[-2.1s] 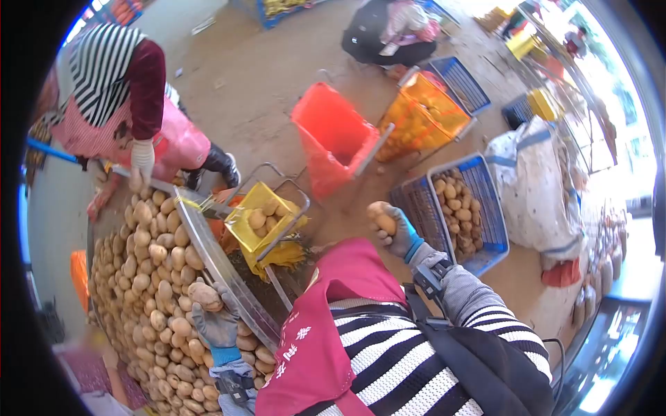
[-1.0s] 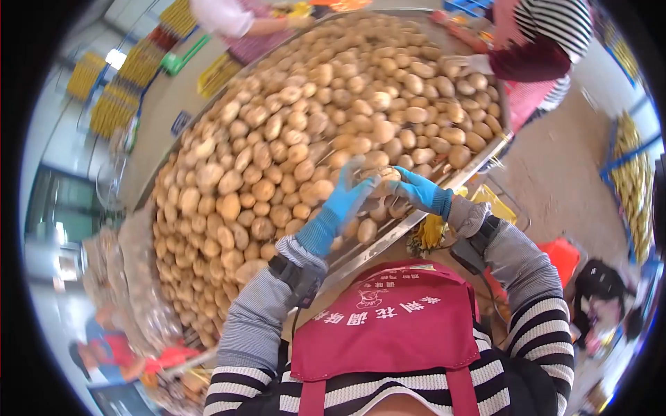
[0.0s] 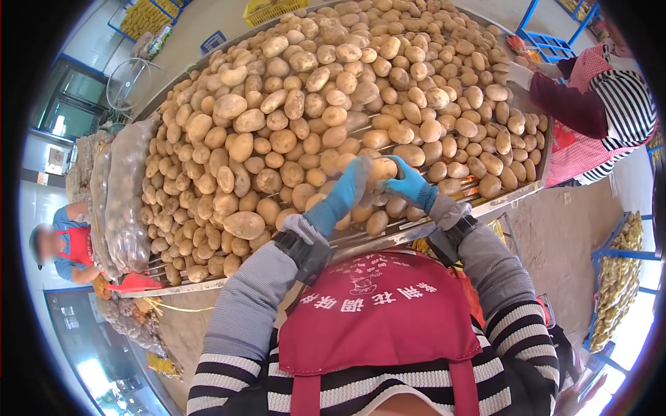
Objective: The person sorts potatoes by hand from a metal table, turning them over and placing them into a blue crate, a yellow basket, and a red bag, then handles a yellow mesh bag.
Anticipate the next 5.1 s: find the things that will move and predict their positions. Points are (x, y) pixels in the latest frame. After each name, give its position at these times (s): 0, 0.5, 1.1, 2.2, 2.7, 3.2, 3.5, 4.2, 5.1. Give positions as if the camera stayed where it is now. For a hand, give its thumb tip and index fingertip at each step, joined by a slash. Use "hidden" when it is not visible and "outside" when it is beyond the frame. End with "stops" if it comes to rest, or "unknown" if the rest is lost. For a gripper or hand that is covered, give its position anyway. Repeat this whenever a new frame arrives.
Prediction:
large oval potato: (381, 170) (371, 178) (372, 185) (409, 154) hidden hidden hidden hidden hidden
left hand: (363, 165)/(372, 166) (358, 160)/(365, 163) (364, 180)/(368, 169) (365, 164)/(363, 157) (345, 177)/(336, 150) (392, 167)/(380, 127) (400, 111)/(390, 76) (416, 142)/(423, 116) (443, 150)/(449, 124)
right hand: (377, 186)/(375, 162) (370, 197)/(369, 160) (370, 185)/(368, 169) (404, 158)/(405, 154) (505, 256)/(502, 253) (440, 131)/(437, 109) (434, 91)/(422, 76) (454, 145)/(447, 118) (444, 75)/(437, 58)

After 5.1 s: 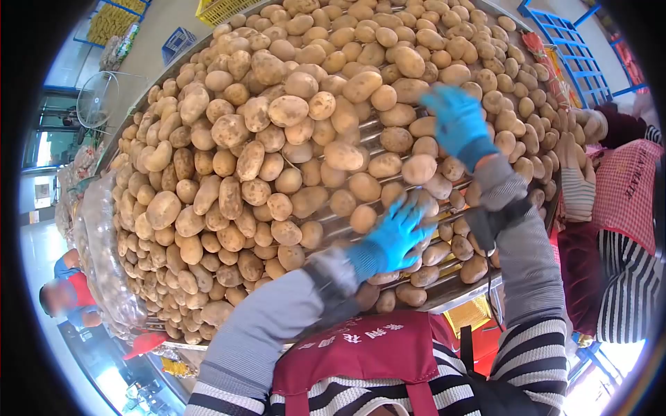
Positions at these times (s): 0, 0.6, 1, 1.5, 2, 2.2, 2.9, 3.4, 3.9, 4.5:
round brown potato: hidden (437, 195) (499, 344) outside hidden hidden hidden hidden hidden hidden
large scabbed potato: hidden hidden hidden hidden hidden hidden (335, 295) (307, 331) (345, 324) (323, 346)
brown potato: hidden hidden hidden hidden hidden hidden (381, 246) (407, 283) hidden hidden
left hand: (421, 249)/(433, 213) (309, 268)/(302, 240) (314, 269)/(312, 249) (352, 273)/(358, 253) (304, 318)/(289, 293) (326, 315)/(314, 292) (344, 316)/(335, 270) (283, 322)/(324, 309) (329, 308)/(369, 315) (293, 333)/(325, 319)
right hand: (437, 125)/(427, 98) (433, 225)/(437, 168) (498, 351)/(503, 330) outside (471, 368)/(477, 361) (439, 332)/(438, 322) (386, 259)/(379, 233) (416, 281)/(423, 261) (476, 327)/(489, 323) (331, 369)/(327, 338)

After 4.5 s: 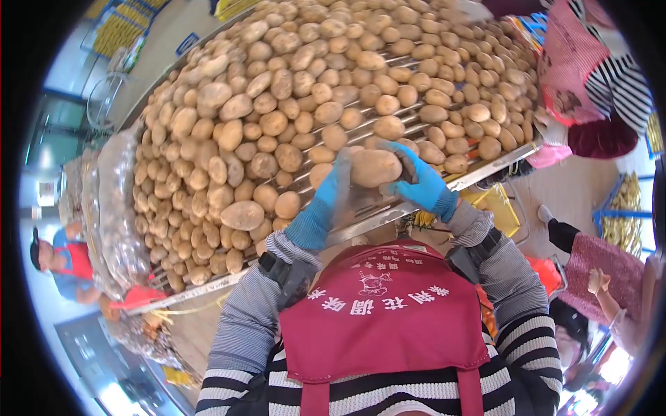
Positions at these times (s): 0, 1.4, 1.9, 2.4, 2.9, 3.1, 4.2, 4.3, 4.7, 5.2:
large scabbed potato: (375, 167) (308, 182) (285, 175) (326, 171) (474, 308) (447, 376) hidden hidden hidden hidden
round brown potato: hidden hidden hidden (279, 205) (295, 203) (309, 186) (384, 221) (424, 224) hidden hidden
smooth tan potato: hidden hidden hidden hidden hidden hidden (324, 177) (324, 177) (324, 177) (298, 176)
left hand: (345, 148)/(370, 157) (294, 175)/(305, 166) (260, 161)/(276, 156) (278, 196)/(268, 174) (297, 213)/(302, 184) (303, 182)/(315, 172) (357, 218)/(371, 190) (357, 205)/(364, 179) (360, 215)/(367, 179) (290, 164)/(303, 157)
right hand: (387, 188)/(380, 143) (307, 188)/(302, 168) (296, 183)/(289, 156) (341, 181)/(335, 150) (477, 326)/(484, 306) (455, 369)/(457, 361) (387, 242)/(389, 199) (413, 245)/(420, 205) (467, 355)/(466, 347) (496, 281)/(504, 268)

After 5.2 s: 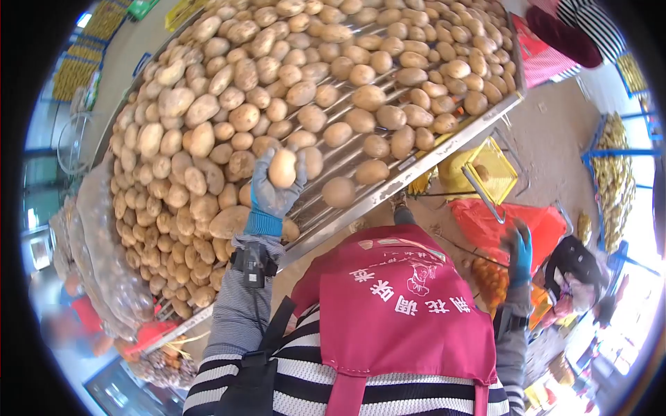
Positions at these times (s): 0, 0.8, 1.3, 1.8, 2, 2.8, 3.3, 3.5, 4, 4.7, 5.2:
smooth tan potato: (282, 167) (320, 155) (282, 196) (274, 205) (267, 206) (271, 193) (255, 192) (262, 199) (253, 196) (214, 231) (195, 256)
oval tan potato: hidden (245, 117) (245, 117) (245, 117) (216, 145) (271, 149) (252, 165) (253, 172) (237, 174) (194, 219) (178, 244)
dirt-speckled potato: hidden hidden hidden hidden hidden hidden hidden (284, 9) (284, 51) (171, 220) (173, 241)
left hand: (271, 155)/(284, 145) (321, 172)/(300, 141) (247, 169)/(273, 164) (246, 189)/(250, 168) (250, 204)/(241, 177) (231, 177)/(243, 163) (195, 166)/(235, 149) (205, 177)/(239, 157) (189, 182)/(227, 155) (166, 248)/(177, 205) (154, 266)/(156, 235)
right hand: (509, 236)/(514, 222) (337, 149)/(329, 127) (268, 138)/(262, 124) (204, 142)/(178, 136) (204, 152)/(184, 142) (232, 151)/(226, 140) (263, 51)/(248, 33) (292, 16)/outside (283, 63)/(281, 40) (180, 215)/(160, 196) (200, 154)/(179, 147)

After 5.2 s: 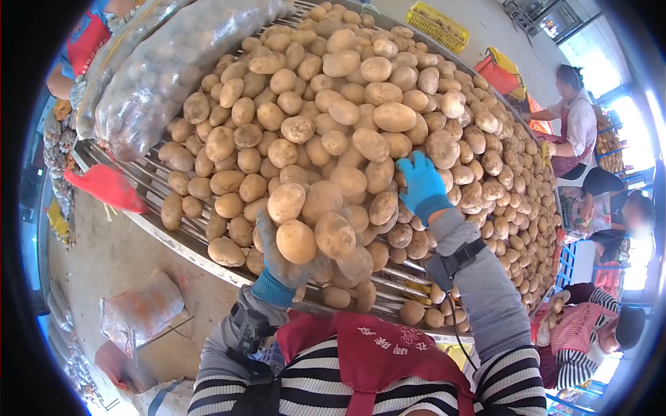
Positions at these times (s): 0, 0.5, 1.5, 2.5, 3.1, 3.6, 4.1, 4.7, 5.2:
smooth tan potato: (296, 241) (324, 272) (474, 371) (494, 311) (466, 267) hidden hidden hidden hidden
oval tan potato: (286, 203) (315, 223) (478, 358) (501, 289) hidden hidden hidden hidden hidden
dirt-speckled potato: (335, 235) (364, 269) (468, 383) (496, 319) hidden hidden hidden hidden hidden
pale oval potato: (403, 175) (425, 228) (471, 391) (503, 311) hidden hidden hidden hidden hidden
yellow mesh bag: hidden hidden hidden hidden hidden hidden hidden (449, 329) (411, 314)
left hand: (262, 205)/(311, 190) (288, 236)/(344, 219) (494, 355)/(482, 369) (513, 300)/(503, 300) (463, 277)/(463, 256) (468, 320)/(483, 310) (467, 323)/(489, 307) (455, 331)/(478, 309) (454, 329)/(479, 307)
right hand: (400, 188)/(401, 161) (439, 234)/(429, 210) (474, 398)/(476, 383) (506, 319)/(504, 302) (429, 394)/(433, 388) (442, 399)/(443, 393) (447, 378)/(446, 374) (436, 348)/(434, 348) (417, 318)/(416, 319)

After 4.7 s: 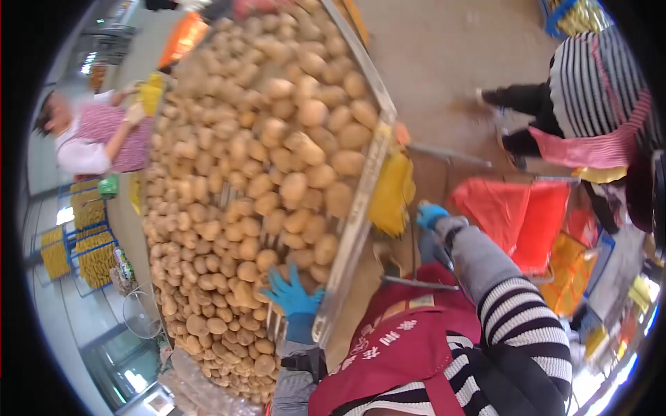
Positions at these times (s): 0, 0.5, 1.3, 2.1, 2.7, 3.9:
yellow mesh bag: (391, 193) (393, 206) (392, 203) (396, 294) (407, 261) (461, 251)
left hand: (324, 290)/(291, 264) (326, 284)/(290, 259) (328, 284)/(293, 262) (352, 336)/(351, 306) (381, 277)/(396, 266) (413, 295)/(413, 271)
right hand: (417, 219)/(420, 214) (399, 196)/(407, 189) (400, 208)/(394, 205) (392, 302)/(394, 285) (395, 288)/(400, 263) (434, 260)/(430, 252)

